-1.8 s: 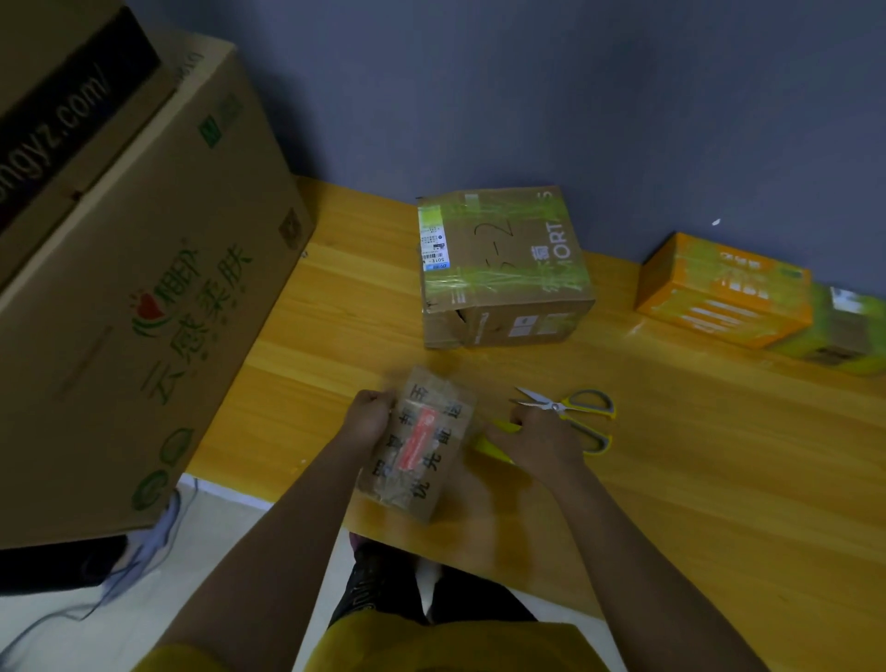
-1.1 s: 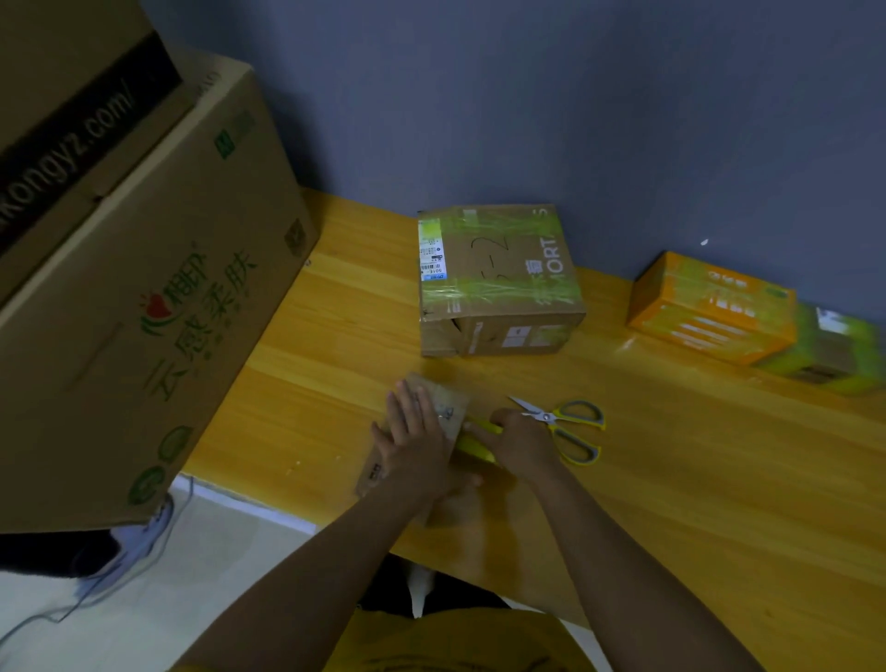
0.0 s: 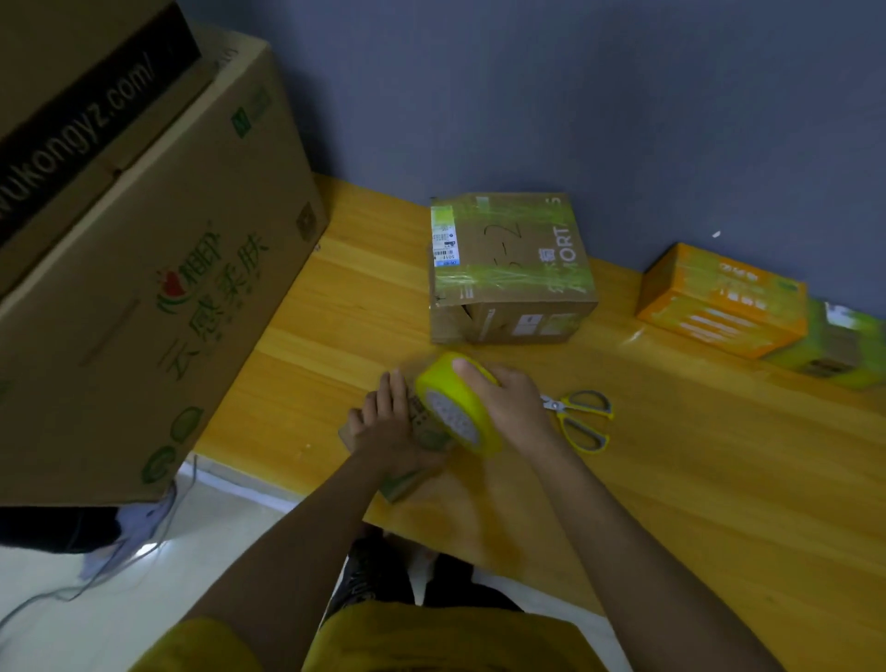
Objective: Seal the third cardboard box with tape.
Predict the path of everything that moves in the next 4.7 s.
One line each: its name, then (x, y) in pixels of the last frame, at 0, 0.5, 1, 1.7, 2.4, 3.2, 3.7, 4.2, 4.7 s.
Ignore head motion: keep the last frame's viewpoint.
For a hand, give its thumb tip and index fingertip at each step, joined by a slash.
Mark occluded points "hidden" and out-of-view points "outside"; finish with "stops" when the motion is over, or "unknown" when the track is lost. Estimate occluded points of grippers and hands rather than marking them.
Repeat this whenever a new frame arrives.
small brown cardboard box with green print: (401, 430) (423, 421) (430, 432) (388, 385) (425, 405) (412, 386) (445, 405) (425, 376) (431, 373)
yellow roll of packing tape: (458, 403) (534, 504) (514, 453) (463, 390) (507, 442) (492, 395) (526, 432) (495, 396) (521, 470)
left hand: (452, 453)/(394, 370) (460, 447)/(404, 361) (450, 414)/(415, 361) (436, 417)/(382, 360) (445, 408)/(418, 352) (451, 421)/(397, 383) (458, 416)/(413, 358) (418, 370)/(402, 344) (435, 405)/(400, 339)
right hand: (450, 357)/(472, 394) (504, 456)/(533, 487) (484, 421)/(518, 448) (446, 381)/(459, 392) (485, 415)/(521, 445) (477, 378)/(500, 404) (504, 410)/(534, 441) (480, 391)/(487, 390) (497, 420)/(535, 455)

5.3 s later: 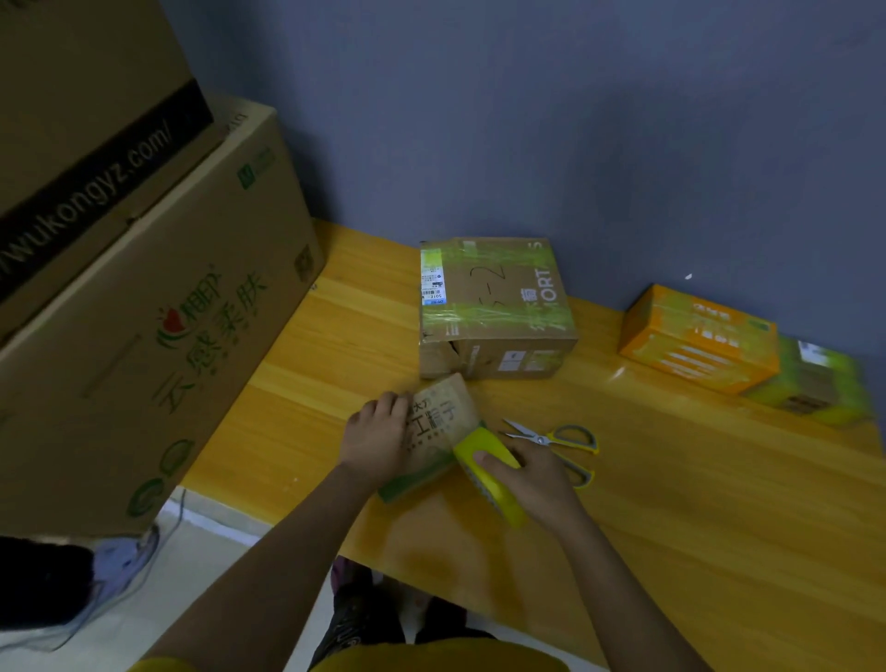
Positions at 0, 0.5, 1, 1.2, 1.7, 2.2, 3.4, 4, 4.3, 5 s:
small brown cardboard box with green print: (422, 434) (421, 437) (444, 413) (444, 415) stops
yellow roll of packing tape: (493, 474) (520, 536) (516, 538) (517, 542) (504, 547) (508, 553) (508, 553) (508, 553) (518, 596) (566, 521)
yellow-handled scissors: (555, 445) (555, 445) (555, 445) (555, 445) (555, 445) (552, 444) (544, 467) (577, 475) (589, 477) (589, 477)
left hand: (421, 424)/(408, 383) (437, 478)/(392, 386) (439, 449)/(447, 405) (450, 452)/(456, 393) (511, 471)/(474, 400) (500, 501)/(471, 404) (494, 507)/(472, 404) (493, 486)/(474, 401) (496, 517)/(496, 527) (537, 497)/(535, 500)
right hand: (475, 448)/(481, 451) (494, 476)/(528, 515) (501, 479)/(520, 494) (504, 481)/(516, 490) (501, 480)/(511, 498) (552, 450)/(566, 434) (532, 486)/(554, 470) (578, 484)/(587, 483) (516, 526)/(510, 576) (542, 538)/(549, 527)

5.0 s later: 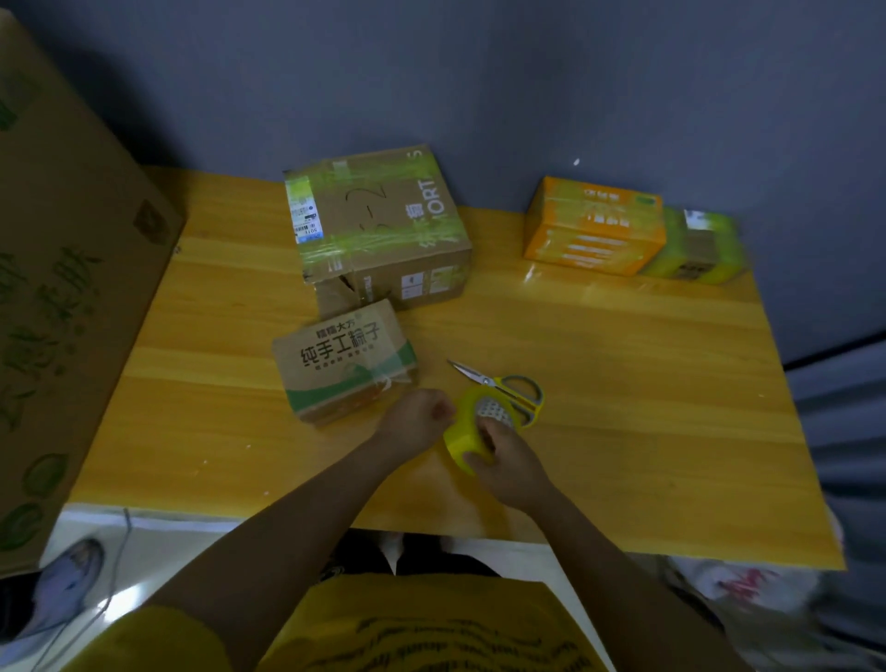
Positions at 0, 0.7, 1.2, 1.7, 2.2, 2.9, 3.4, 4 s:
small brown cardboard box with green print: (345, 362) (346, 354) (342, 349) (371, 381) (370, 409) stops
yellow roll of packing tape: (483, 430) (493, 428) (493, 428) (488, 422) (494, 372) (496, 294) (479, 279) (464, 283)
left hand: (452, 414)/(452, 417) (367, 363)/(360, 328) (362, 355)/(354, 327) (386, 371)/(334, 355) (468, 335)/(477, 320) (474, 281)/(460, 267) (453, 259)/(435, 238) (429, 267)/(411, 261)
right hand: (463, 450)/(470, 439) (397, 379)/(410, 373) (400, 394)/(406, 388) (443, 448)/(479, 424) (484, 410)/(490, 387) (482, 337)/(489, 315) (464, 320)/(470, 304) (449, 325)/(457, 300)

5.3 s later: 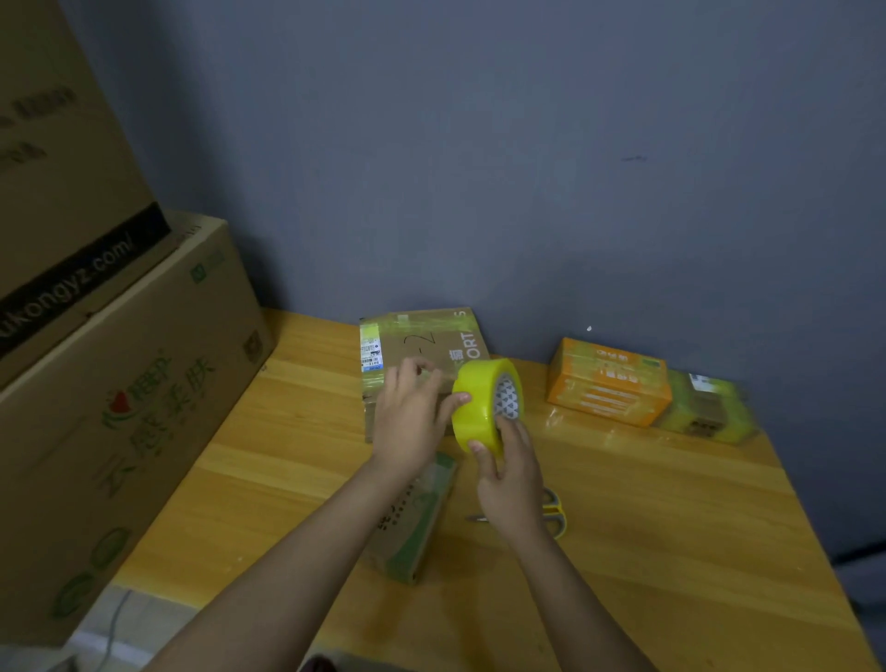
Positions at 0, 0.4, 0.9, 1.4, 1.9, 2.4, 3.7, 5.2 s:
small brown cardboard box with green print: (408, 514) (408, 514) (408, 514) (408, 514) (408, 514) (408, 514) (403, 496) (432, 507)
yellow roll of packing tape: (487, 407) (481, 412) (480, 423) (477, 439) (472, 458) (489, 496) (483, 518) (547, 605)
left hand: (465, 393)/(444, 383) (442, 387)/(442, 385) (438, 408)/(432, 412) (439, 400)/(440, 404) (456, 419)/(451, 412) (450, 418)/(450, 428) (380, 511)/(354, 509) (366, 467)/(356, 478)
right hand: (475, 439)/(484, 423) (469, 442)/(477, 425) (470, 460)/(476, 437) (458, 463)/(470, 438) (459, 473)/(473, 467) (478, 451)/(498, 433) (457, 477)/(454, 479) (508, 551)/(518, 557)

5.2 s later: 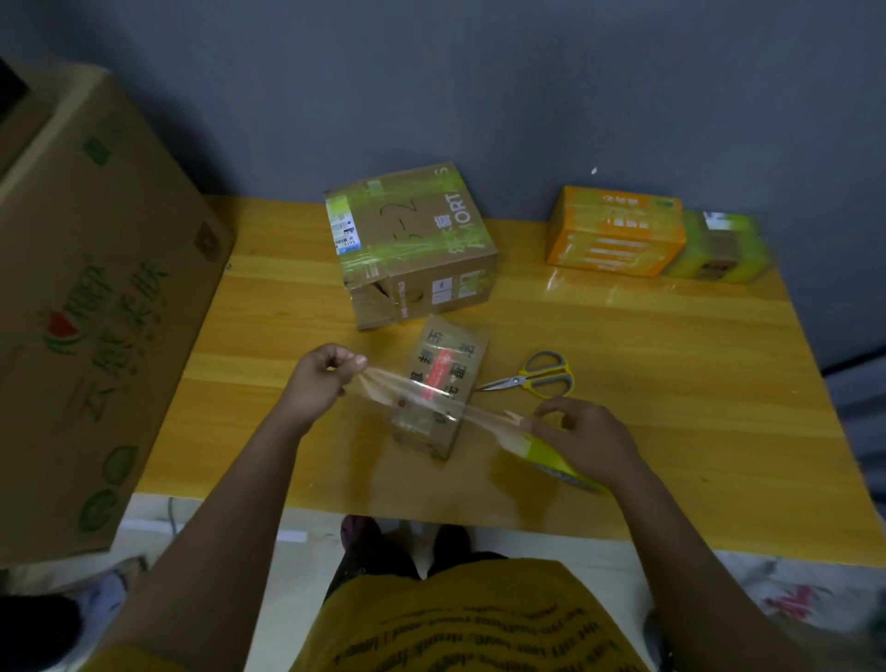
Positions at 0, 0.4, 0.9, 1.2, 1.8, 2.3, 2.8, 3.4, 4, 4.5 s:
small brown cardboard box with green print: (439, 387) (439, 387) (439, 387) (461, 389) (466, 380) (424, 370) (400, 361) (409, 360) (428, 364) (412, 356)
yellow roll of packing tape: (565, 460) (558, 460) (520, 451) (541, 456) (536, 447) (489, 414) (428, 388) (524, 432) (482, 420) (456, 402)
left hand: (362, 356)/(353, 369) (365, 365)/(357, 375) (394, 388)/(395, 394) (410, 393)/(415, 399) (494, 444)/(427, 361) (404, 383)/(384, 365) (425, 424)/(354, 356) (430, 417)/(357, 353) (382, 384)/(376, 371) (392, 381)/(358, 343)
right hand: (522, 418)/(532, 421) (517, 420)/(530, 425) (496, 425)/(515, 432) (501, 422)/(501, 433) (497, 422)/(505, 433) (479, 403)/(481, 376) (406, 368)/(427, 383) (488, 406)/(524, 420) (435, 378)/(478, 398) (437, 400)/(440, 386)

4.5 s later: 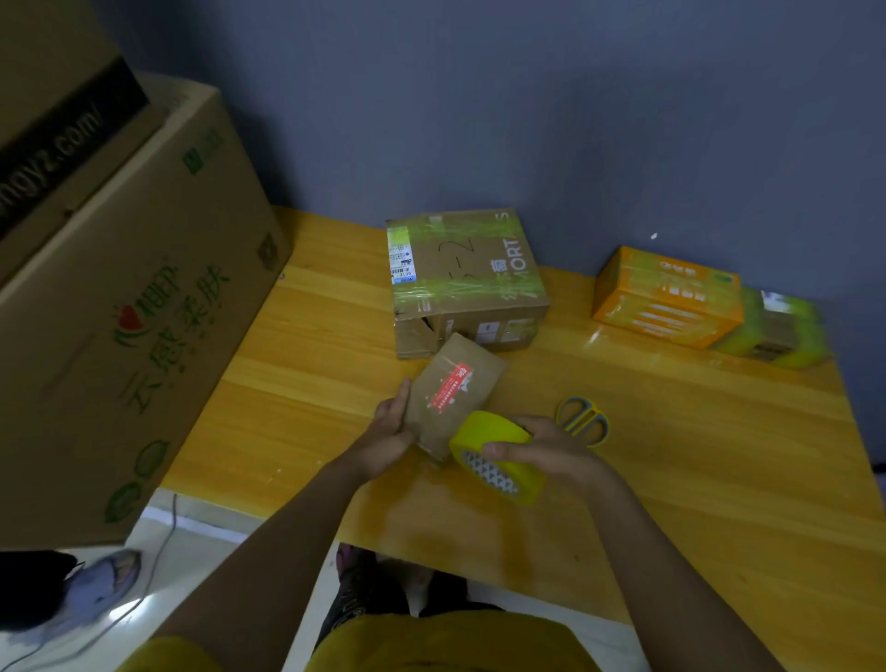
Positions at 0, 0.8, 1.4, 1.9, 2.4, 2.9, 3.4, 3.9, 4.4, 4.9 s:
small brown cardboard box with green print: (451, 396) (469, 408) (473, 401) (470, 400) (455, 397) (432, 388) (447, 386) (459, 402) (455, 403) (452, 407)
yellow roll of packing tape: (497, 456) (501, 478) (503, 463) (499, 473) (464, 407) (421, 379) (512, 500) (516, 473) (506, 453) (476, 435)
left hand: (429, 420)/(399, 374) (431, 415)/(421, 367) (464, 458)/(414, 375) (455, 455)/(436, 376) (430, 410)/(425, 358) (445, 437)/(385, 380) (446, 443)/(386, 366) (454, 420)/(396, 386) (416, 413)/(420, 424) (470, 484)/(415, 404)
right hand: (478, 451)/(482, 436) (472, 434)/(505, 469) (475, 434)/(511, 463) (468, 438)/(486, 445) (450, 391)/(465, 404) (390, 343)/(416, 374) (484, 453)/(515, 485) (481, 424)/(517, 460) (474, 457)/(477, 403) (453, 432)/(462, 392)

